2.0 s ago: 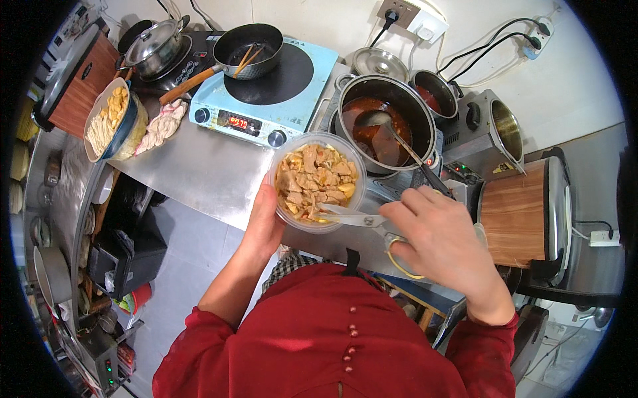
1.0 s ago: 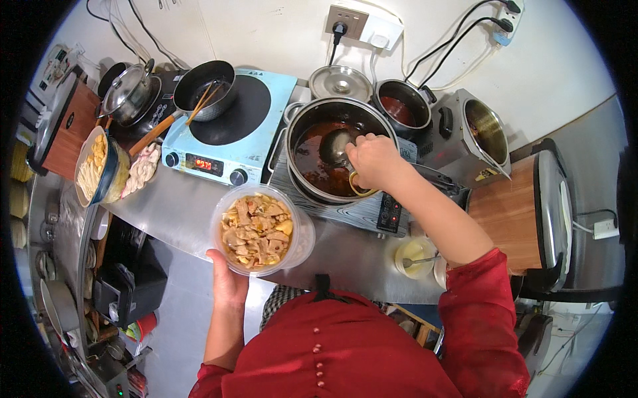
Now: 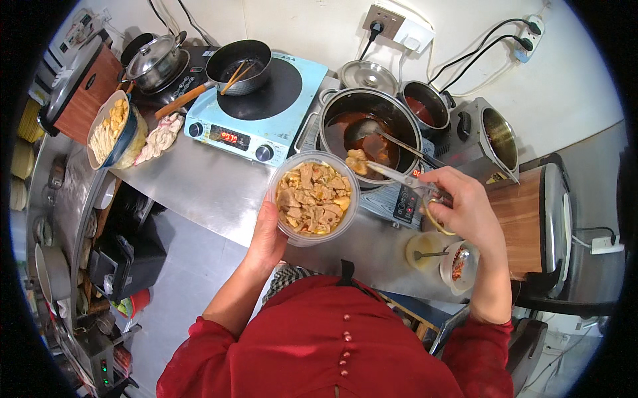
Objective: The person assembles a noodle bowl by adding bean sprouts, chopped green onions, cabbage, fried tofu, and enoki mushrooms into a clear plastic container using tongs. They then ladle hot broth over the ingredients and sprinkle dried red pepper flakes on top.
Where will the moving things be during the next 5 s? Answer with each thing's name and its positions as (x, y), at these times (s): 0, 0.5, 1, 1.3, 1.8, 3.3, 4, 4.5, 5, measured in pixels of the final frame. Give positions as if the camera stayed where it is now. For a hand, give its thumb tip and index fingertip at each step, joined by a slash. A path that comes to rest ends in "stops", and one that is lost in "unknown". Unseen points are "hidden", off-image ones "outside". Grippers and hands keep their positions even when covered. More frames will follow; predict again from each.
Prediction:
clear plastic bowl of meat and vegetables: (314, 197) (310, 199) (307, 201) (308, 202) (305, 199) hidden (284, 185) (290, 183) (292, 180)
kitchen scissors with brass handles: (413, 183) (381, 197) (376, 193) (365, 193) (399, 203) (365, 244) stops
metal ladle with black handle: (401, 145) (401, 145) (401, 145) (401, 145) (401, 145) (400, 152) (402, 159) (403, 168) (363, 198)
right hand: (432, 206)/(427, 180) (397, 220)/(398, 194) (399, 216)/(395, 187) (385, 215)/(382, 189) (412, 230)/(412, 198) (418, 191)/(420, 176) (423, 179)/(415, 172) (444, 191)/(425, 190) (415, 239)/(395, 221)

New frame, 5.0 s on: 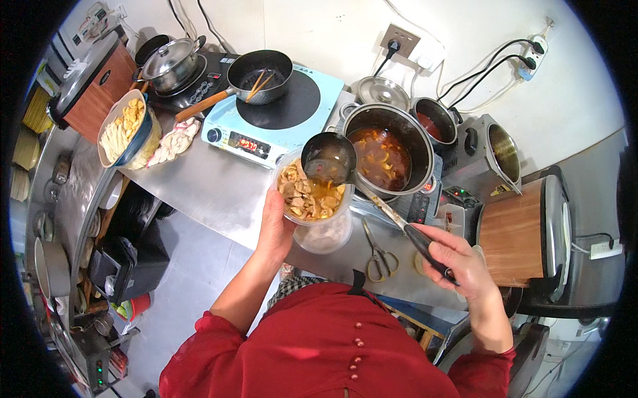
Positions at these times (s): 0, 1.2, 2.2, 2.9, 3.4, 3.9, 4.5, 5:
metal ladle with black handle: (384, 207) (419, 166) (380, 207) (416, 170) (413, 172) (383, 202) (408, 169) (411, 176)
left hand: (273, 190)/(289, 175) (259, 195)/(282, 181) unknown
right hand: (433, 244)/(413, 228) (434, 187)/(428, 179) (427, 243)/(409, 225) (445, 217)/(439, 198) (438, 191)/(427, 185) (429, 238)/(412, 219) (426, 202)/(429, 185) (452, 203)/(436, 196)

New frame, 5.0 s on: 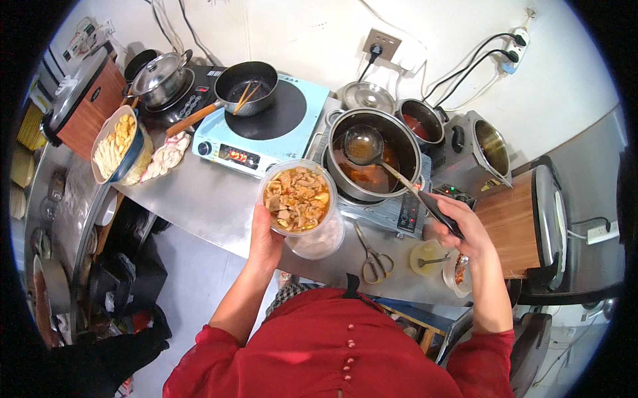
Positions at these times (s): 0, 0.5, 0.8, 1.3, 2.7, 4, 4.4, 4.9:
clear plastic bowl of meat and vegetables: (298, 197) (303, 198) (301, 197) (298, 195) (330, 247) (337, 282) (280, 282) (225, 263)
metal ladle with black handle: (399, 177) (377, 206) (357, 224) (399, 167) (400, 179) stops
round translucent plastic lid: (317, 236) (317, 236) (317, 236) (317, 236) (317, 236) (317, 236) (315, 228) (292, 216)
right hand: (440, 201)/(424, 195) (422, 243)/(405, 226) (405, 273)/(396, 240) (423, 211)/(423, 187) (439, 260)/(438, 258) (378, 242)/(374, 238) (330, 213)/(334, 213) (320, 201)/(321, 198)

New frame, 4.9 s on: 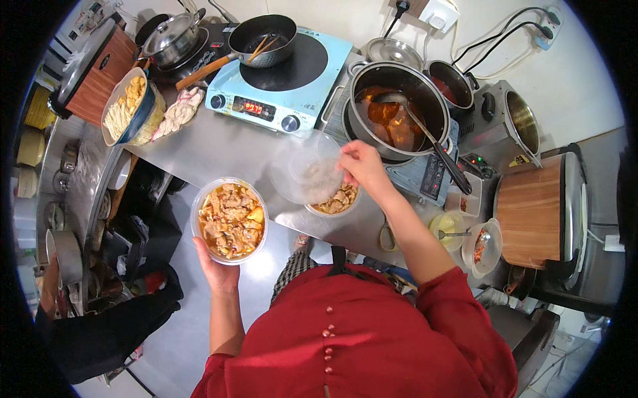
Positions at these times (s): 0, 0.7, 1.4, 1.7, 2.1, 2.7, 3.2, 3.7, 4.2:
clear plastic bowl of meat and vegetables: (230, 221) (225, 210) (261, 184) (260, 183) (246, 169) (242, 176) (251, 177) (302, 202) (327, 208)
metal ladle with black handle: (429, 136) (421, 126) (432, 128) (437, 130) (418, 163) (398, 209) (407, 203) (432, 130) (438, 127)
round translucent plastic lid: (308, 167) (272, 172) stops
left hand: (191, 239)/(210, 215) (187, 224)/(206, 203) (216, 188)/(240, 173) (216, 186)/(239, 173) (202, 177)/(224, 163) (199, 183)/(222, 168) (207, 183)/(230, 168) (254, 197)/(279, 185) (287, 194)/(311, 188)
right hand: (339, 157)/(341, 155) (427, 152)/(433, 131) (453, 157)/(450, 135) (466, 156)/(455, 142) (478, 205)/(456, 184) (428, 259)/(423, 229) (459, 245)/(439, 223) (457, 165)/(456, 138) (469, 221)/(469, 219)

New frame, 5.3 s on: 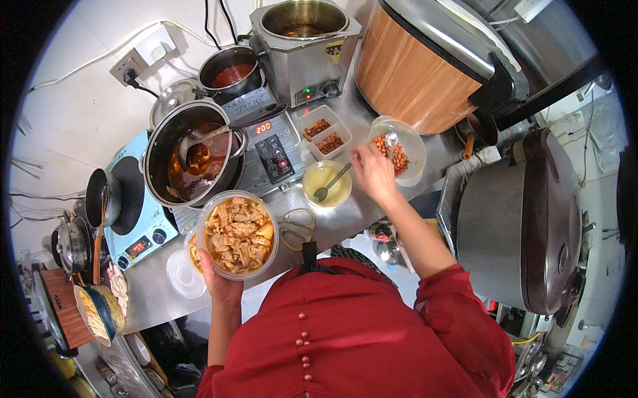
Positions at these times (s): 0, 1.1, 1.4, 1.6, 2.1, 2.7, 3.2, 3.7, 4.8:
clear plastic bowl of meat and vegetables: (238, 235) (240, 237) (240, 236) (237, 237) (243, 233) (242, 234) (250, 231) (276, 222) (273, 224)
small gray metal spoon: (331, 184) (331, 184) (331, 184) (331, 184) (328, 186) (334, 183) (332, 188) (311, 202) (339, 177)
left hand: (197, 249)/(215, 227) (200, 256)/(216, 230) (197, 255)/(216, 229) (195, 253)/(215, 229) (199, 246)/(219, 222) (201, 247)/(218, 225) (208, 242)/(227, 221) (235, 230)/(254, 212) (231, 236)/(248, 217)
right hand: (353, 158)/(357, 151) (345, 129)/(353, 132) (349, 144)/(358, 142) (368, 169)/(373, 163) (343, 177)/(339, 169) (348, 180)/(353, 180) (350, 186)/(351, 188) (345, 194)/(345, 199) (326, 115)/(333, 111)

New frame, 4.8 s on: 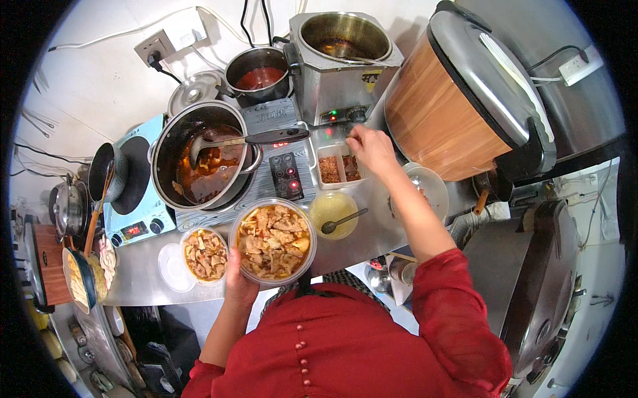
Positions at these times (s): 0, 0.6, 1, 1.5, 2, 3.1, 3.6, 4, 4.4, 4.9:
clear plastic bowl of meat and vegetables: (273, 242) (291, 232) (315, 221) (314, 221) (303, 226) (290, 225) (288, 227) (288, 225) (300, 218) (299, 216)
small spoon with yellow decorated tip: (348, 149) (374, 147) (346, 183) (346, 190) (377, 152) (352, 152) (343, 165) (349, 156) (327, 180) (318, 210)
left hand: (230, 247)/(250, 229) (246, 234)/(266, 218) (272, 220)/(292, 207) (278, 219)/(293, 198) (260, 225)/(279, 212) (249, 231)/(267, 215) (247, 230)/(265, 216) (248, 230)/(265, 215) (257, 221)/(275, 208) (257, 219)/(275, 205)
right hand: (348, 141)/(356, 138) (386, 129)/(387, 134) (374, 156)/(374, 160) (375, 163)/(375, 167) (402, 140)/(401, 144) (373, 133)/(374, 137) (347, 152)/(355, 154) (366, 139)/(369, 143) (359, 161)/(362, 163) (349, 211)/(354, 206)

